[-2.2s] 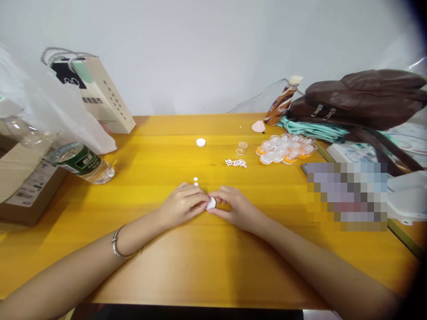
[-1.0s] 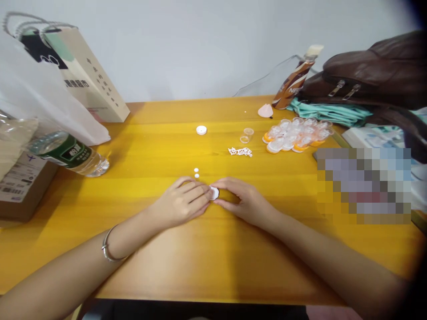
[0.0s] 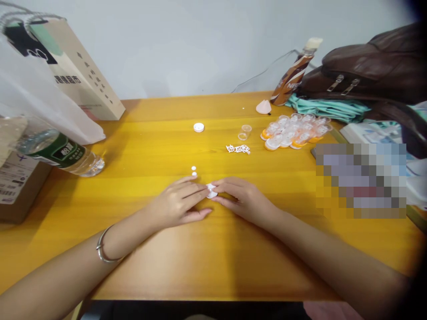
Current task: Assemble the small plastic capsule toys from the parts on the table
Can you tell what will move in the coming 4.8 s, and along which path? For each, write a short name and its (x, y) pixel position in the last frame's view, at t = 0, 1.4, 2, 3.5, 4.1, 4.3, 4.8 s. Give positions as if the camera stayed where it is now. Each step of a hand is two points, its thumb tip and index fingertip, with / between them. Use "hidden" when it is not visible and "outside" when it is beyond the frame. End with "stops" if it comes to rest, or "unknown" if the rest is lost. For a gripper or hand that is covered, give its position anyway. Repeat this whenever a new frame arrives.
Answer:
tiny white gear: (193, 168) (193, 168) (193, 168) (193, 168) (201, 175) (204, 178) (212, 186)
left hand: (207, 210)/(214, 193) (192, 174)/(196, 173) (191, 172)/(193, 172) (195, 178)/(199, 171) (189, 170)/(190, 170) (196, 174)/(196, 175) (207, 189)/(209, 187)
right hand: (216, 198)/(212, 195) (214, 198)/(211, 193) (214, 197)/(210, 190) (212, 198)/(207, 185) (217, 189)/(213, 177) (220, 186)/(217, 177) (218, 189)/(214, 193)

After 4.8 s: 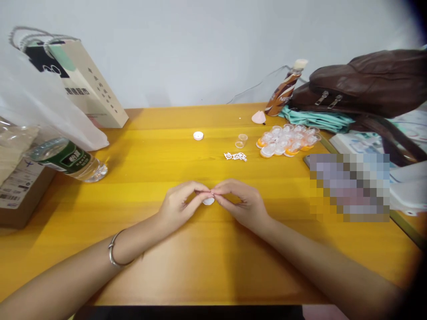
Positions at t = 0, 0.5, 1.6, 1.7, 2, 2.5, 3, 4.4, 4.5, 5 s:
white round plastic cap: (198, 135) (198, 135) (198, 135) (198, 135) (198, 135) (198, 135) (198, 135) (195, 165) (192, 169) (195, 176)
left hand: (206, 195)/(209, 192) (209, 207)/(209, 192) (209, 207)/(209, 192) (209, 209)/(209, 192) (206, 199)/(211, 197) (204, 198)/(210, 195) (205, 199)/(209, 194) (195, 167)/(200, 159) (192, 170)/(199, 163) (191, 174)/(198, 167)
right hand: (217, 195)/(213, 198) (219, 201)/(214, 204) (218, 203)/(213, 205) (218, 202)/(212, 203) (218, 202)/(210, 199) (207, 208)/(208, 188) (209, 207)/(214, 196) (210, 206)/(210, 188) stops

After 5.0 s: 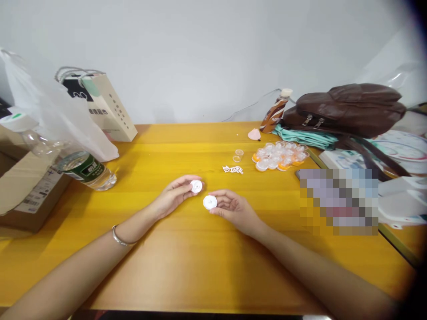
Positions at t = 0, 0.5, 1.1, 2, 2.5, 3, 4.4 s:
white round plastic cap: (196, 187) (195, 193) (195, 196) (195, 195) (197, 197) (199, 197) (206, 207)
left hand: (193, 185)/(199, 179) (192, 192)/(198, 188) (192, 194)/(197, 191) (191, 192)/(199, 188) (195, 199)/(202, 189) (198, 202)/(203, 191) (208, 216)/(209, 203)
right hand: (210, 212)/(210, 196) (210, 211)/(210, 196) (210, 211)/(210, 196) (210, 210)/(209, 196) (211, 211)/(209, 197) (210, 212)/(209, 198) (211, 214)/(208, 205)

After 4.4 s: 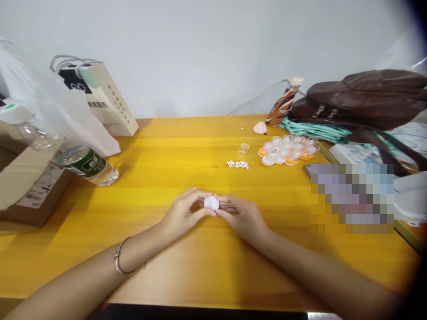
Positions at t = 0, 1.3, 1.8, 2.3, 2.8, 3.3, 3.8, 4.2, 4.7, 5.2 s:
white lattice plastic piece: (245, 165) (245, 165) (241, 166) (240, 175) (242, 174) (222, 187) (213, 205) (212, 202) stops
white lattice plastic piece: (238, 164) (238, 164) (238, 164) (238, 164) (230, 177) (220, 192) (209, 209) (209, 204) (209, 203) (206, 200)
left hand: (213, 212)/(214, 198) (209, 208)/(218, 193) (206, 208)/(216, 194) (214, 200)/(219, 186) (232, 181)/(235, 186) (201, 183)/(201, 183) (205, 205)/(216, 200) (207, 207)/(216, 193) (206, 205)/(214, 203) (208, 202)/(212, 199)
right hand: (216, 210)/(213, 201) (215, 201)/(213, 195) (244, 170)/(238, 163) (243, 176)/(237, 175) (243, 175)/(238, 174) (225, 191)/(221, 184) (216, 211)/(212, 204) (217, 209)/(214, 201) (216, 207)/(218, 199) (217, 207)/(217, 197)

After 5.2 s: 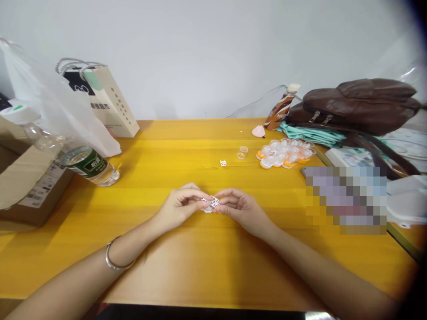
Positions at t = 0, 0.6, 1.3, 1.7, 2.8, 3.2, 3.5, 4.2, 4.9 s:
white lattice plastic piece: (206, 201) (210, 203) (213, 207) (213, 206) (213, 207) (214, 206) (215, 207) (214, 206) (221, 198)
left hand: (208, 203)/(212, 200) (205, 205)/(215, 197) (207, 211)/(217, 202) (209, 212)/(217, 202) (207, 212)/(216, 203) (208, 213)/(215, 203) (209, 215)/(216, 205) (213, 209)/(214, 207) (219, 171)/(222, 164)
right hand: (217, 207)/(217, 198) (216, 210)/(215, 202) (216, 212)/(218, 199) (218, 212)/(218, 202) (219, 211)/(222, 201) (221, 212)/(221, 202) (220, 213)/(222, 201) (220, 207)/(224, 205) (225, 200)/(223, 193)

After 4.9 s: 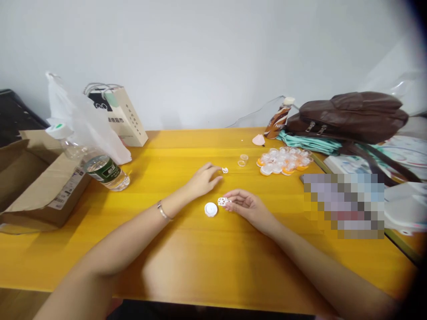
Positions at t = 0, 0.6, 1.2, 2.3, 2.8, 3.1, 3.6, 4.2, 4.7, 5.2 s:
white lattice plastic piece: (222, 202) (220, 205) (218, 206) (236, 183) (230, 188) (217, 204) (217, 212) (217, 210) stops
white lattice plastic piece: (222, 202) (220, 205) (218, 206) (236, 183) (230, 188) (217, 204) (217, 212) (217, 210) stops
white lattice plastic piece: (225, 171) hidden hidden (225, 205) (213, 203) (204, 200) (213, 215) (215, 207) stops
left hand: (221, 177)/(223, 171) (210, 182)/(213, 182) (201, 187)/(204, 186) (231, 211)/(230, 202) (224, 200)/(226, 202) (205, 204)/(205, 202) (208, 217)/(215, 216) (214, 218)/(216, 214) (209, 214)/(215, 208) (210, 214)/(217, 207)
right hand: (226, 204)/(225, 197) (223, 208)/(222, 202) (221, 211)/(220, 203) (238, 187)/(240, 182) (233, 192)/(234, 187) (220, 207)/(219, 202) (218, 215)/(216, 212) (217, 214)/(215, 210) (220, 210)/(217, 204) (219, 212)/(218, 206)

